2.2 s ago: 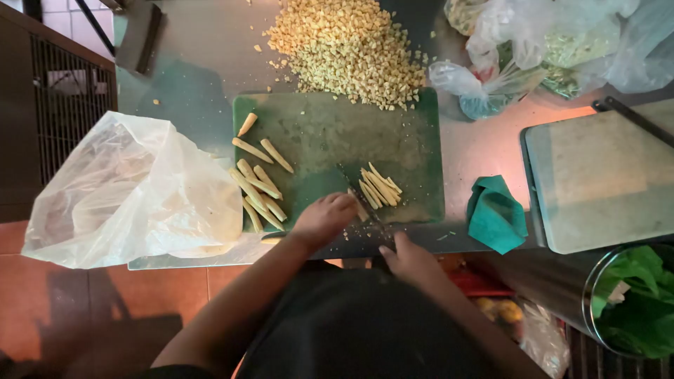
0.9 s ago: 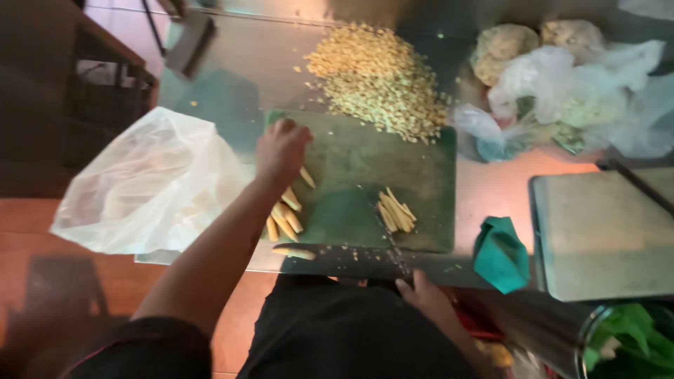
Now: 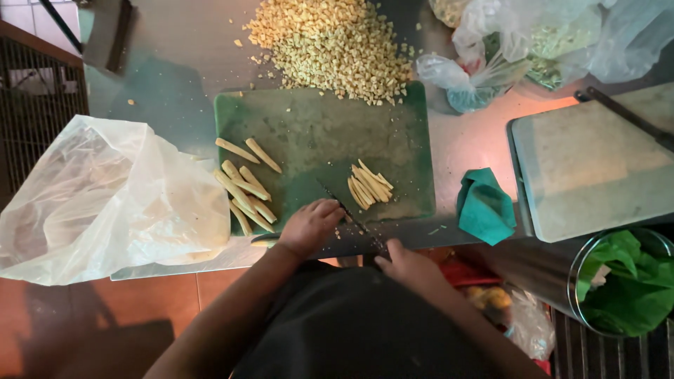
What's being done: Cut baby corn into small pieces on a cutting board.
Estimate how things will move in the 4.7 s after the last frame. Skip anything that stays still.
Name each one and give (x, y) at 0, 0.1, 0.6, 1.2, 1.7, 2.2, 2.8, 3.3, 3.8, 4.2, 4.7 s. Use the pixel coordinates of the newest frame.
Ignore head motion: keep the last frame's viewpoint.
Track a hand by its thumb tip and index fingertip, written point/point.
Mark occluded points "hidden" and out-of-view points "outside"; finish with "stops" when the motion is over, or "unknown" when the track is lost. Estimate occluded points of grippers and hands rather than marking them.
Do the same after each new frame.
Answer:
kitchen knife with dark handle: (356, 222) (358, 223) (354, 215) (366, 228) (375, 201) (370, 205) (356, 206) (357, 208) (367, 190) (415, 198) (409, 194)
left hand: (332, 225)/(341, 212) (333, 224)/(342, 211) (334, 224)/(344, 211) (337, 221)/(345, 206) (334, 207)/(350, 195) (307, 173)/(307, 170) (327, 206)/(327, 195) (334, 218)/(340, 205) (338, 209)/(343, 200) (352, 224)/(373, 185) (360, 196)/(366, 182)
right hand: (378, 259)/(392, 255) (379, 260)/(394, 255) (368, 241)/(381, 233) (376, 257)/(389, 254) (385, 240)/(397, 237) (383, 248)/(393, 240) (375, 247)/(388, 241) (373, 245)/(386, 241) (377, 236)/(384, 231) (415, 251)/(418, 240) (419, 244)/(427, 234)

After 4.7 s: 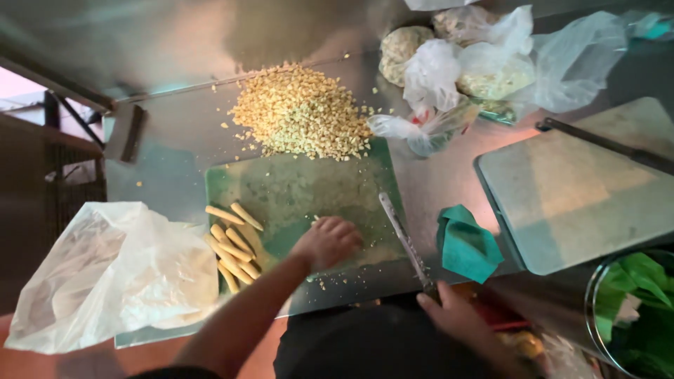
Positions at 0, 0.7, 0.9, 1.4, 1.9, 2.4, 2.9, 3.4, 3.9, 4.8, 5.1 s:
kitchen knife with dark handle: (406, 245) (373, 244) (367, 247) (366, 242) (377, 258) (377, 255) (373, 257) (366, 249) (370, 251) (353, 238) (356, 246)
bunch of cut baby corn: (342, 238) (341, 242) (340, 243) (343, 242) (348, 238) (347, 235) (352, 229) (350, 228) stops
left hand: (354, 253)/(360, 237) (345, 257)/(334, 214) (344, 254)/(339, 219) (345, 253)/(338, 227) (347, 249)/(342, 239) (350, 246)/(344, 242) (348, 242)/(346, 238) (340, 237)/(339, 237) (343, 238)/(343, 232) (339, 244)/(340, 240) (340, 244)/(339, 238)
right hand: (422, 298)/(431, 286) (385, 281)/(399, 273) (382, 282)/(396, 276) (385, 281)/(398, 273) (394, 299)/(410, 291) (390, 297)/(404, 289) (384, 295)/(398, 288) (387, 297)/(402, 288) (382, 289)/(397, 282) (365, 281)/(380, 273) (366, 287)/(381, 281)

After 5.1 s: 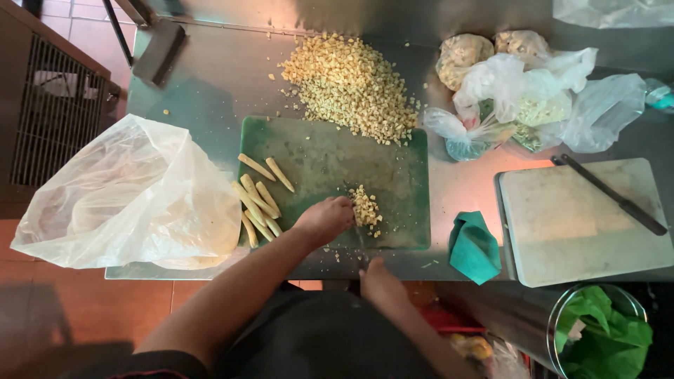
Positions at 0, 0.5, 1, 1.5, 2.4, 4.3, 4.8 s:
kitchen knife with dark handle: (359, 233) (359, 230) (359, 226) (356, 226) (351, 228) (348, 203) (334, 103)
bunch of cut baby corn: (363, 208) (362, 206) (365, 209) (365, 210) (365, 210) (349, 191) (337, 86)
left hand: (349, 226)/(348, 221) (346, 223)/(347, 220) (342, 224)/(340, 221) (339, 220)/(340, 220) (335, 222)/(336, 221) (247, 259)/(244, 253) unknown
right hand: (362, 272)/(376, 270) (358, 264)/(373, 260) (360, 265)/(376, 260) (358, 269)/(373, 266) (352, 270)/(367, 271) (387, 216)/(384, 200) (367, 107)/(366, 95)

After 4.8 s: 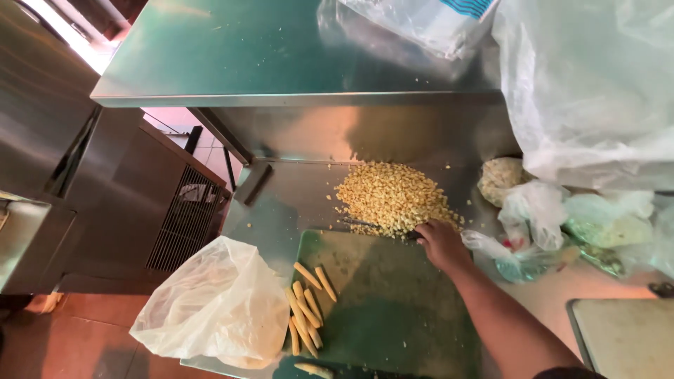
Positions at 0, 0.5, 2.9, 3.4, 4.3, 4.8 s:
kitchen knife with dark handle: (388, 232) (402, 232) (413, 322) (431, 338) (468, 371) (424, 376)
long baby corn: hidden hidden (306, 298) (336, 324) outside (408, 376)

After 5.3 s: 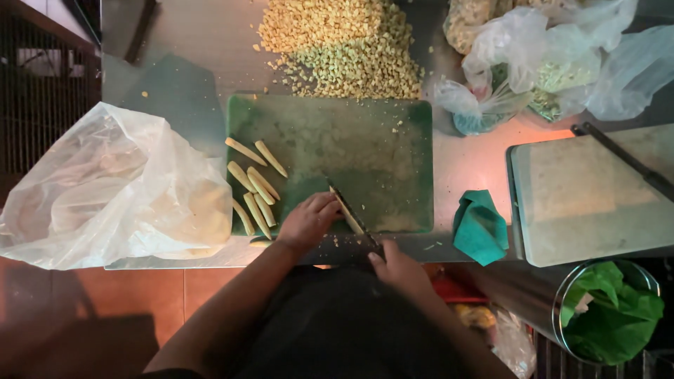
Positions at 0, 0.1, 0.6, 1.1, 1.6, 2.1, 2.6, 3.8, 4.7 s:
kitchen knife with dark handle: (355, 219) (354, 217) (355, 220) (367, 218) (372, 226) (389, 202) (406, 213) (373, 199) (372, 215)
long baby corn: (347, 213) (346, 210) (341, 193) (359, 190) (378, 193) (410, 190) stops
tapered baby corn: (271, 158) (271, 158) (271, 158) (271, 158) (271, 158) (271, 158) (271, 158) (271, 158) (279, 147)
left hand: (336, 217)/(339, 202) (337, 217)/(340, 202) (336, 217)/(339, 203) (341, 219)/(342, 204) (344, 216)/(352, 203) (350, 201)/(359, 194) (342, 156)/(352, 151) (355, 214)/(363, 202) (288, 161)/(297, 146)
right hand: (373, 254)/(383, 245) (372, 255)/(383, 248) (370, 258)/(385, 253) (372, 249)/(382, 245) (381, 265)/(395, 263) (387, 250)/(393, 254) (400, 261)/(407, 261) (381, 241)/(393, 240) (384, 254)/(395, 252)

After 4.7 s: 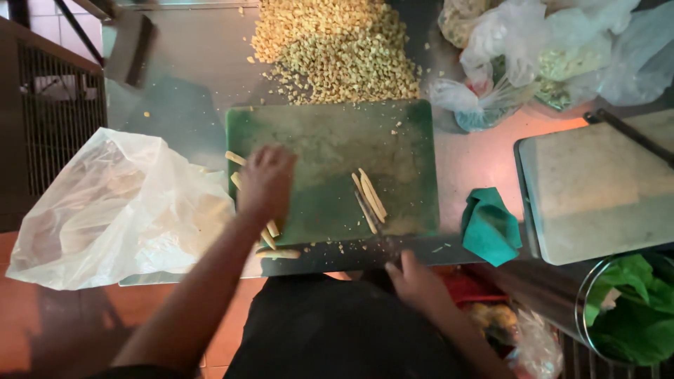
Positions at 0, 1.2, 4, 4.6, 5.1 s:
kitchen knife with dark handle: (376, 225) (382, 232) hidden (355, 203) (362, 226)
tapered baby corn: (276, 165) (346, 221) hidden hidden (337, 219)
left hand: (289, 177)/(297, 162) (332, 228)/(344, 213) unknown

